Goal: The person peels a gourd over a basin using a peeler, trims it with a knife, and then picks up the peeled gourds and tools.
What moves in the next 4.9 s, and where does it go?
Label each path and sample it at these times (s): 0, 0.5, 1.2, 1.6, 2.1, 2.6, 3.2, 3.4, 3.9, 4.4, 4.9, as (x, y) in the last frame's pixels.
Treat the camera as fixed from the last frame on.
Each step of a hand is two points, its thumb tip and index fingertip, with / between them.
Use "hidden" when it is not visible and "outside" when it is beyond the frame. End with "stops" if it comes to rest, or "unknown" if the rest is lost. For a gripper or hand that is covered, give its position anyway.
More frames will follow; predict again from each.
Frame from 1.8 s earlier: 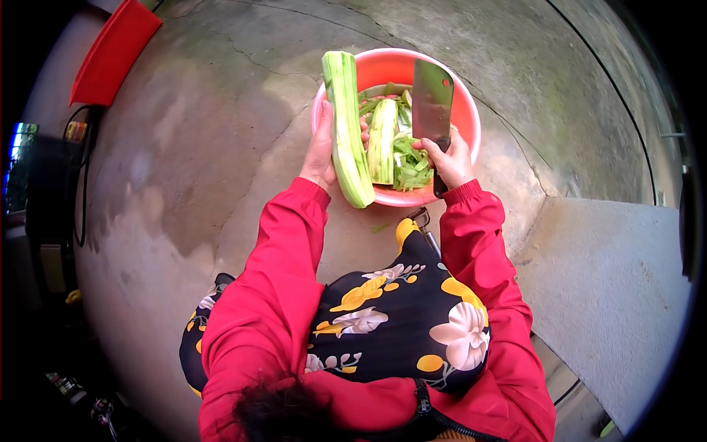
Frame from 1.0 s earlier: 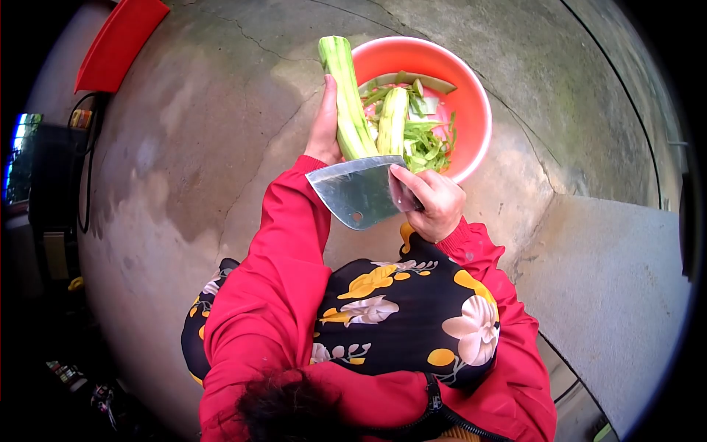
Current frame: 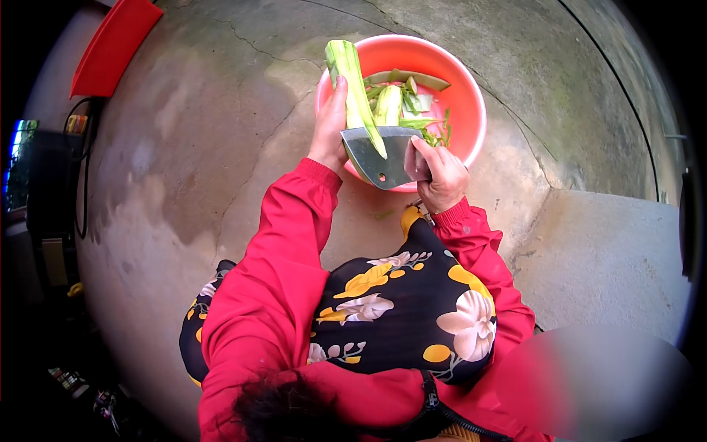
steel cleaver: (389, 156) (397, 140) (390, 112) (396, 105) (404, 93) (429, 95) (366, 187) (360, 197) (358, 196) (351, 205) (370, 188)
long peeled gourd piece: (353, 108) (366, 119) (389, 138) (394, 141) (396, 145) (372, 131) (339, 100) (343, 106) (334, 106) (334, 109) (339, 110)
left hand: (338, 77)/(361, 74) (349, 82)/(379, 83) (384, 118)/(397, 119) (389, 118)/(401, 117) (379, 110)/(402, 130) (361, 101)/(394, 107) (310, 78)/(351, 76) (312, 78)/(356, 82) (302, 80)/(342, 81) (297, 82)/(339, 86) (303, 85)/(345, 87)
right hand: (422, 167)/(414, 141) (430, 158)/(423, 132) (428, 135)/(422, 108) (431, 119)/(426, 99) (434, 113)/(432, 91) (437, 123)/(438, 115) (406, 191)/(400, 167) (403, 195)/(396, 172) (400, 199)/(394, 173) (394, 205)/(390, 177) (400, 189)/(401, 164)

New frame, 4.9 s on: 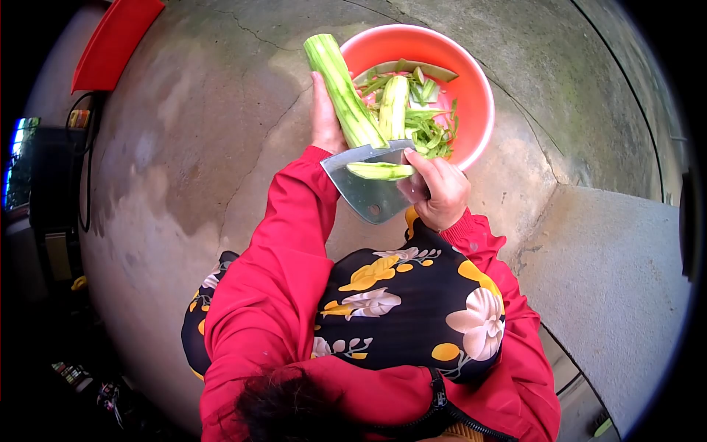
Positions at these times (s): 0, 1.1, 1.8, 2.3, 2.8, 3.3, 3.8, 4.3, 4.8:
steel cleaver: (377, 179) (384, 160) (398, 146) (393, 128) (410, 95) (390, 144) (383, 162) (397, 145) (402, 112)
long peeled gourd piece: (345, 99) (358, 102) (364, 108) (375, 113) (381, 118) (347, 86) (355, 89) (363, 88) (378, 108)
left hand: (307, 73)/(351, 76) (330, 73)/(370, 70) (340, 73)/(376, 72) (353, 72)/(383, 67) (357, 77)/(391, 82) (319, 63)/(346, 63) (334, 64)/(351, 65) (344, 65)/(358, 64) (355, 71)/(382, 73)
right hand: (407, 180)/(409, 154) (417, 167)/(418, 144) (426, 152)/(427, 131) (428, 141)/(426, 120) (434, 125)/(433, 106) (422, 151)/(416, 127) (418, 163)/(414, 138) (424, 148)/(424, 128) (434, 127)/(434, 106)

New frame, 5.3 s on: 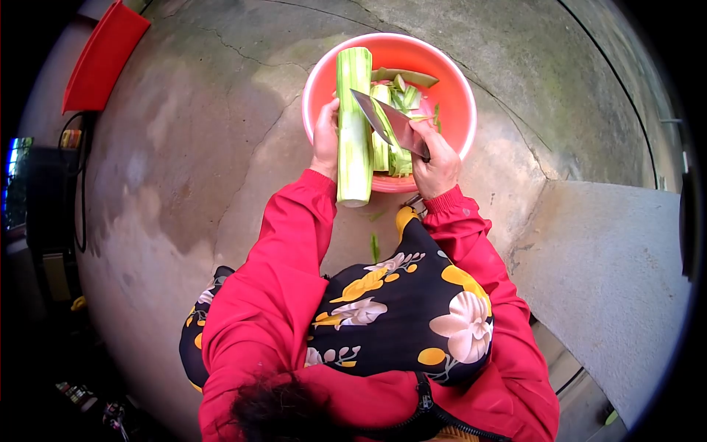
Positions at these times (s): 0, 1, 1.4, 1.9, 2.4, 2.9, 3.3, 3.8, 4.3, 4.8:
steel cleaver: (391, 124) (347, 204) (344, 201) (357, 201) (378, 159) (383, 133) (368, 129) (383, 99) (398, 83) (374, 109)
long peeled gourd piece: (353, 127) (323, 115) (329, 120) (333, 110) (341, 115) (346, 123) (351, 130) (368, 134) (379, 144) (379, 149)
left hand: (332, 94)/(359, 91) (289, 85)/(327, 91) (296, 91)/(330, 97) (305, 80)/(338, 95) (316, 88)/(333, 84) (322, 89)/(345, 89) (328, 97)/(354, 97) (357, 102)/(378, 110) (371, 116)/(385, 117) (376, 125)/(381, 117)
right hand: (419, 150)/(415, 126) (393, 197)/(382, 171) (388, 186)/(381, 166) (404, 193)/(394, 167) (415, 167)/(406, 143) (414, 148)/(406, 130) (407, 148)/(399, 127) (416, 119)/(412, 99) (428, 109)/(423, 92) (416, 125)/(406, 102)

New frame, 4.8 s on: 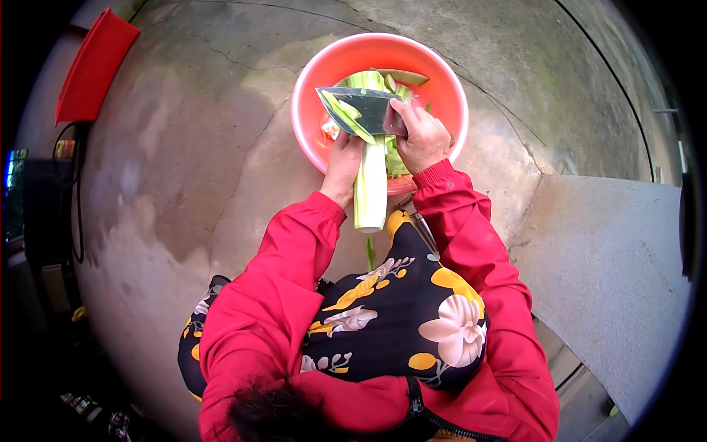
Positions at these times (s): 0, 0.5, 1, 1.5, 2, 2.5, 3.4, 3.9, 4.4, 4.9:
steel cleaver: (362, 112) (413, 79) (371, 149) (373, 187) (460, 137) (463, 141) (450, 139) (446, 138) (413, 141) (443, 140)
long peeled gourd piece: (369, 152) (367, 148) (325, 126) (307, 120) (330, 130) (346, 127) (344, 120) stops
green peel scraps: (370, 253) (370, 253) (370, 253) (370, 253) (370, 253) (370, 253) (376, 209) (387, 216) (399, 211) (395, 209)
left hand: (366, 128)/(370, 119) (355, 118)/(374, 121) (289, 96)/(335, 91) (280, 93)/(309, 89) (350, 113)/(350, 116) (357, 134)/(352, 117) (368, 224)/(368, 212) (373, 225)/(372, 219) (390, 226)/(392, 223) (392, 226)/(389, 219)
right hand: (407, 126)/(395, 104) (429, 109)/(429, 96) (405, 170)/(398, 147) (402, 192)/(397, 172) (451, 169)/(455, 157) (450, 174)/(453, 166) (438, 173)/(440, 165) (435, 173)/(437, 166) (430, 177)/(440, 158) (449, 174)/(463, 161)

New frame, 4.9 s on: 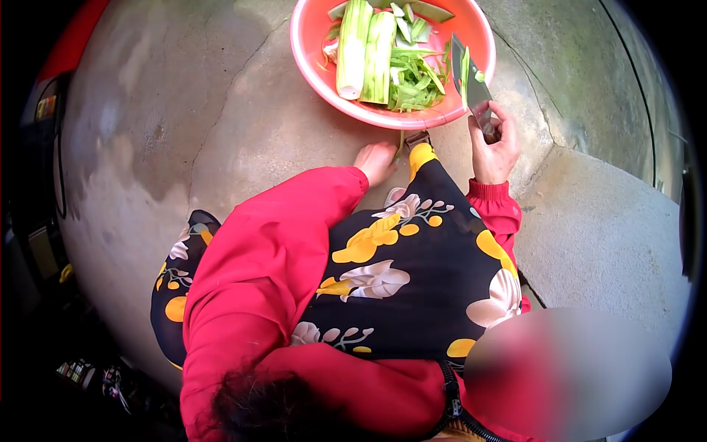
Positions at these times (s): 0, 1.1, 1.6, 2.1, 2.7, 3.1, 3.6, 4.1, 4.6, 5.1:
steel cleaver: (470, 80) (473, 77) (464, 91) (457, 94) (454, 94) (455, 87) (462, 78) (373, 125) (364, 123) (390, 107)
shorter peeled gourd piece: (378, 57) (378, 57) (378, 57) (378, 57) (371, 63) (376, 62) (373, 28) (365, 33) (370, 34) (376, 37)
green peel scraps: (400, 147) (404, 83) hidden hidden hidden hidden hidden hidden hidden hidden
left hand: (393, 165)/(390, 157) (395, 102)/(386, 87) (444, 79)/(451, 23) (438, 42)/(448, 18) (396, 61)/(372, 49) (392, 56)/(365, 30) (379, 4)/outside outside/(376, 3) outside/(389, 10) (364, 5)/(393, 10)
right hand: (471, 118)/(489, 107) (486, 119)/(510, 99) (477, 129)/(498, 102) (475, 133)/(490, 104) (473, 133)/(491, 107) (470, 129)/(487, 105) (465, 119)/(477, 104) (425, 119)/(423, 94) (418, 119)/(415, 93) (431, 108)/(435, 84)

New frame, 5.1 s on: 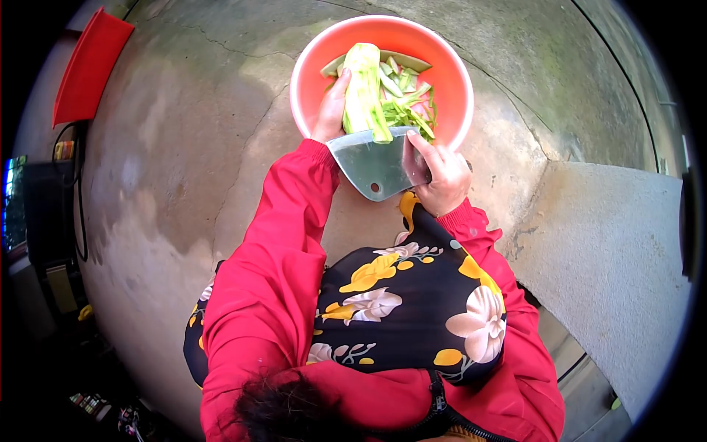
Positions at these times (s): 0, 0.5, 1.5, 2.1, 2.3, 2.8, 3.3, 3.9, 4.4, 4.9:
steel cleaver: (379, 162) (383, 156) (370, 170) (371, 125) (373, 116) (366, 117) (386, 105) (448, 63) (383, 155) (354, 176)
shorter peeled gourd piece: (363, 96) (367, 93) (359, 95) (377, 107) (377, 110) (378, 111) (375, 114) (372, 113) (343, 91) (338, 94)
left hand: (347, 71)/(372, 70) (351, 69)/(378, 68) (331, 69)/(364, 71) (349, 77)/(384, 79) (347, 79)/(377, 79) (349, 85)/(369, 86) (347, 85)/(368, 82) (354, 87)/(376, 87) (320, 72)/(347, 68) (306, 62)/(351, 54)
right hand: (415, 157)/(413, 136) (423, 160)/(415, 136) (415, 162)/(404, 142) (413, 130)/(409, 107) (417, 124)/(410, 101) (410, 123)/(404, 99) (423, 118)/(417, 96) (430, 102)/(431, 85) (412, 158)/(404, 131) (394, 164)/(386, 140)

